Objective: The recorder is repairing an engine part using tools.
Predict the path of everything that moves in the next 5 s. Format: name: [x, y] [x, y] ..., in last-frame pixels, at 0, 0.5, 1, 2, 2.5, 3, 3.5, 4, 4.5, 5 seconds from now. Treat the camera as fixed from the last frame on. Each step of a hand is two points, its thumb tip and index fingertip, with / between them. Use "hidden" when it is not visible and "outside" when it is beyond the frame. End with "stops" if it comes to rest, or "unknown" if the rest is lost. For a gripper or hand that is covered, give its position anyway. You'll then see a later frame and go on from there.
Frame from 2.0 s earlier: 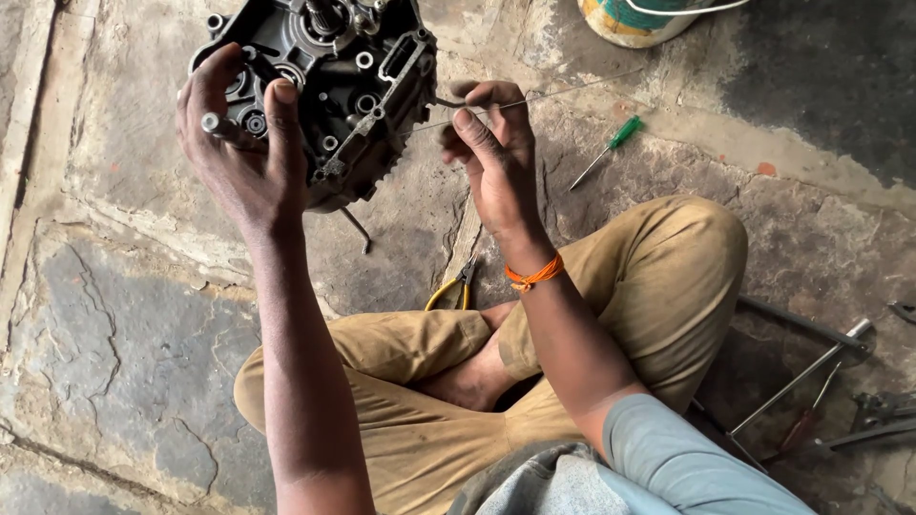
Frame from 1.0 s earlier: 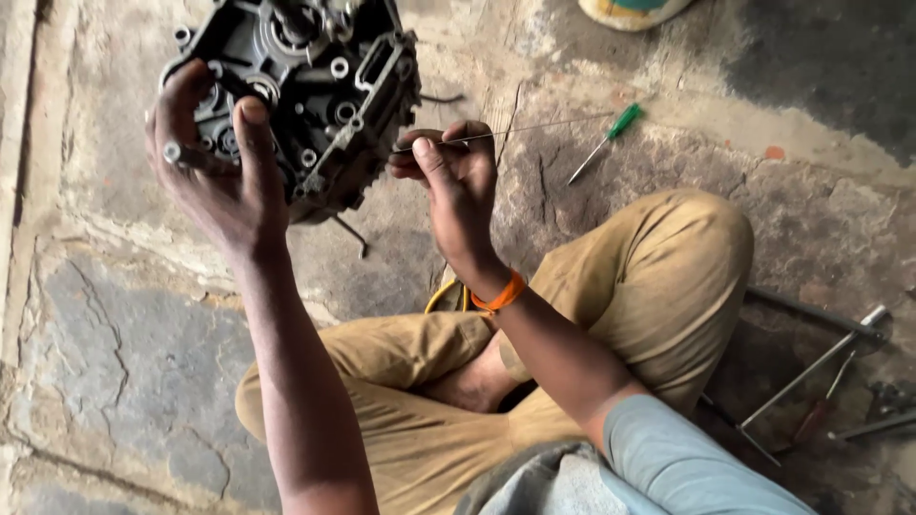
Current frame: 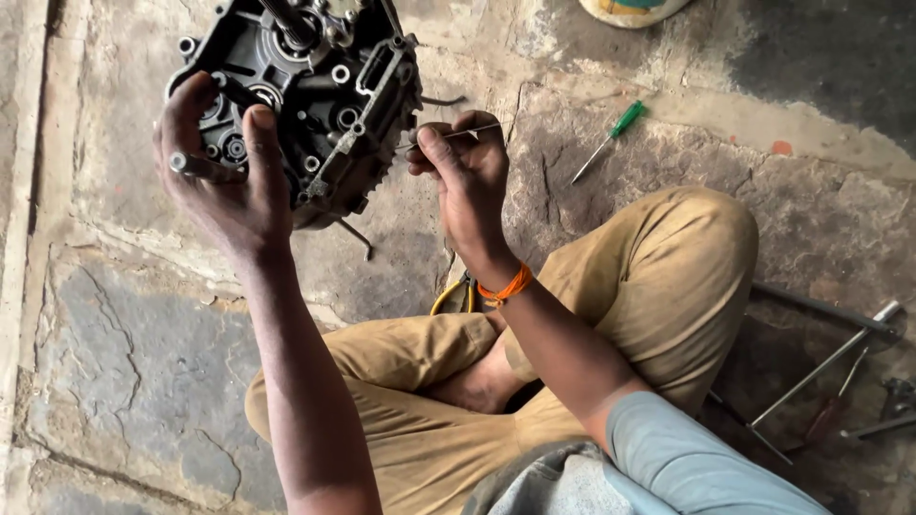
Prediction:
hacksaw blade: [479, 130] [480, 125] [464, 145] [445, 288] [460, 249] [444, 264] [458, 266] [446, 282] [444, 274] [463, 247]
right hand: [433, 133]/[451, 126] [425, 135]/[433, 137] [421, 142]/[425, 151] [369, 203]/[369, 195] [377, 191]/[375, 181] [375, 209]/[368, 188] [379, 202]/[381, 187] [372, 210]/[377, 200] [378, 207]/[372, 197] [382, 201]/[376, 194]

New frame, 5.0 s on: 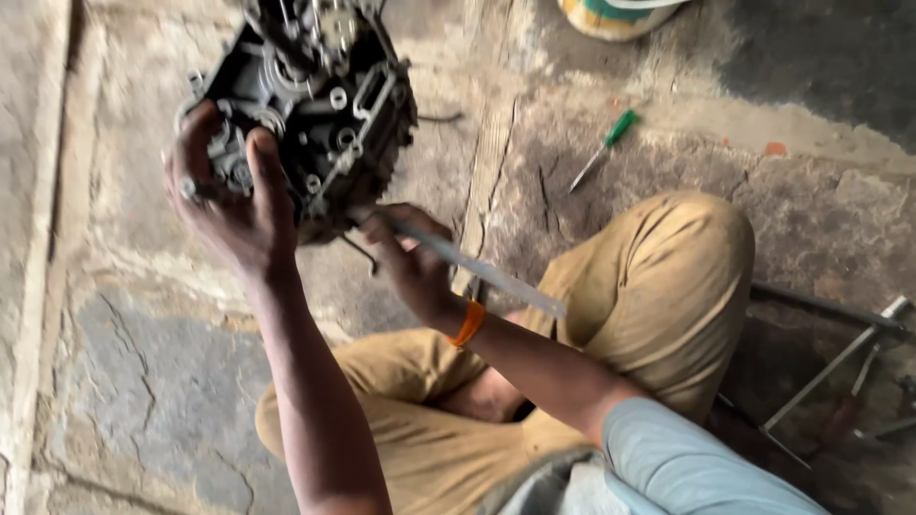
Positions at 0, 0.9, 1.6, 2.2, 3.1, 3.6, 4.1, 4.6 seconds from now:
hacksaw blade: [458, 259] [445, 278] [464, 249] [436, 297] [485, 207] [470, 171] [478, 159] [465, 184]
right hand: [376, 218]/[371, 212] [368, 227]/[367, 220] [379, 213]/[374, 208] [365, 235]/[364, 229] [387, 197]/[391, 182] [402, 177]/[410, 171] [409, 161]/[407, 161] [403, 175]/[400, 192]

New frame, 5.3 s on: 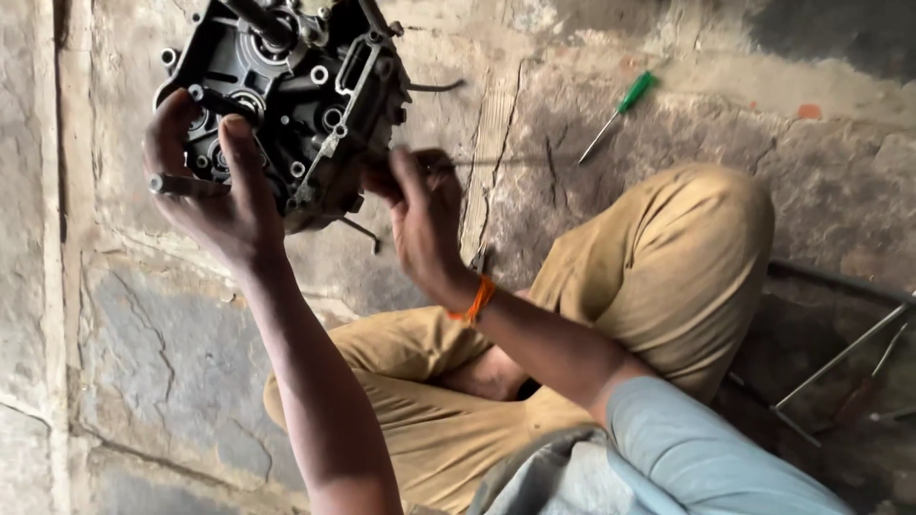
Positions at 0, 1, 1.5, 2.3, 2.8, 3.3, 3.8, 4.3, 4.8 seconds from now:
hacksaw blade: [465, 164] [475, 156] [479, 155] [470, 204] [435, 259] [410, 281] [440, 275] [470, 221] [481, 204]
right hand: [389, 182]/[398, 211] [405, 154]/[397, 169] [404, 153]/[395, 167] [361, 198]/[354, 184] [349, 219]/[343, 204] [345, 220]/[347, 206] [372, 196]/[372, 187] [368, 203]/[363, 207] [376, 194]/[374, 197]

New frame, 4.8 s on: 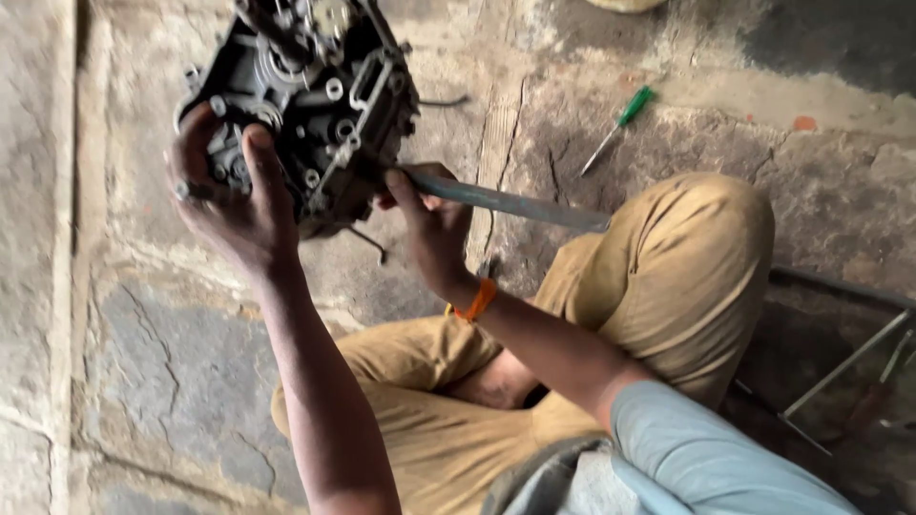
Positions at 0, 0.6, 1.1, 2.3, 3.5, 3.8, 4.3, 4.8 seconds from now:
hacksaw blade: [490, 199] [483, 226] [490, 175] [451, 289] [487, 212] [496, 208] [492, 202] [451, 173]
left hand: [252, 124]/[208, 108] [251, 119]/[208, 103] [241, 122]/[203, 104] [247, 113]/[202, 98] [251, 107]/[201, 95] [251, 110]/[201, 96] [249, 102]/[198, 88] [235, 103]/[170, 87]
right hand: [386, 186]/[384, 190] [374, 203]/[370, 199] [378, 184]/[378, 177] [378, 193]/[382, 185] [376, 191]/[377, 176] [378, 185]/[377, 173] [383, 170]/[387, 158] [372, 154]/[376, 141]

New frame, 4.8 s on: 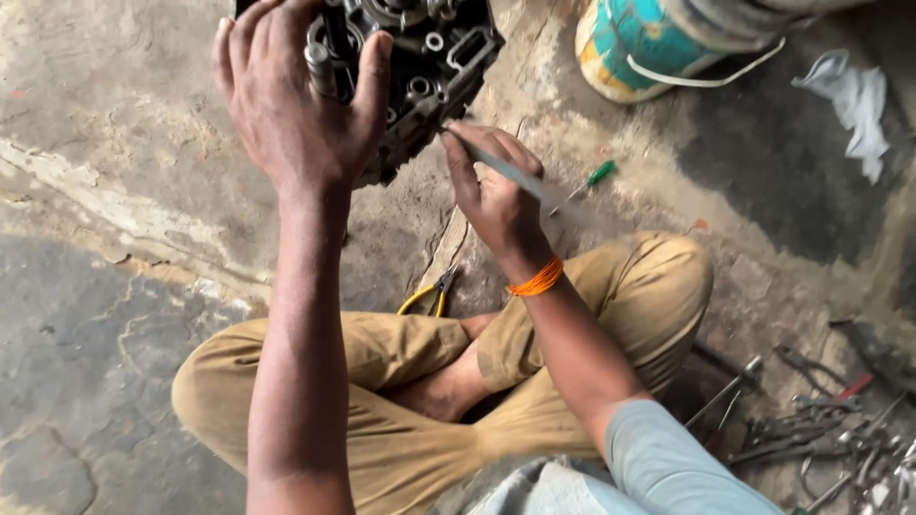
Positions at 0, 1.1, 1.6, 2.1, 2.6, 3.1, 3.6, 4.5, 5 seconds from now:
hacksaw blade: [518, 176] [497, 166] [501, 196] [489, 255] [464, 231] [442, 238] [451, 237] [444, 243] [563, 177]
left hand: [376, 35]/outside [356, 35]/outside [357, 31]/outside [372, 27]/outside [369, 37]/[329, 13] [374, 34]/[331, 8] [376, 36]/[335, 10] [366, 41]/[321, 19] [375, 45]/[334, 23]
right hand: [452, 136]/[455, 127] [444, 138]/[447, 129] [421, 167]/[417, 159] [437, 167]/[431, 158] [424, 185]/[415, 187] [405, 197]/[405, 182] [417, 185]/[412, 176] [415, 184]/[409, 179] [472, 155]/[469, 148]

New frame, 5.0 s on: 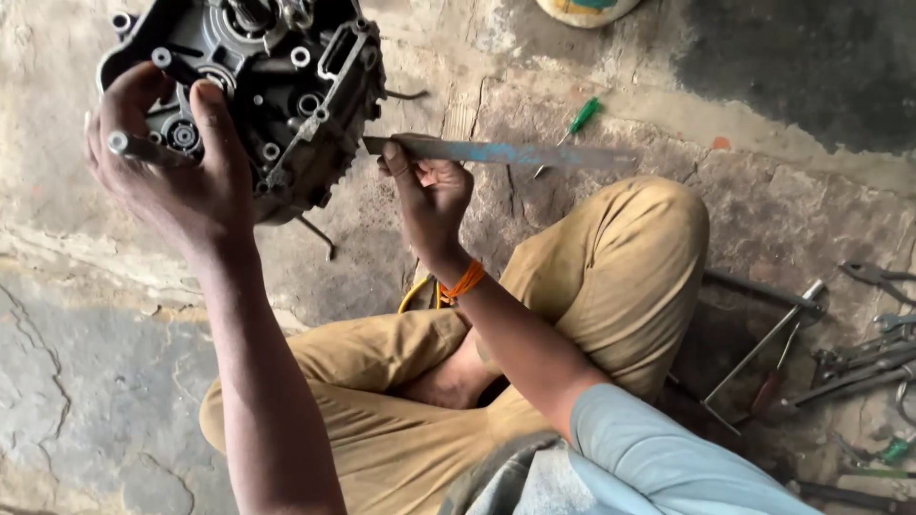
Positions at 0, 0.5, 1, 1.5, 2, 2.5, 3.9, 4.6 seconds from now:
hacksaw blade: [498, 153] [488, 167] [487, 153] [479, 148] [441, 196] [417, 170] [411, 201] [400, 231]
left hand: [199, 93]/[163, 79] [215, 100]/[176, 92] [216, 107]/[175, 94] [207, 102]/[175, 92] [240, 219]/[124, 209] [275, 248]/[256, 237] [297, 236]/[287, 227] [301, 230]/[287, 223]
right hand: [389, 157]/[386, 150] [396, 154]/[385, 153] [391, 152]/[378, 154] [404, 161]/[395, 159] [363, 164]/[369, 152] [362, 164]/[375, 157] [332, 182]/[353, 181] [325, 187]/[357, 194]

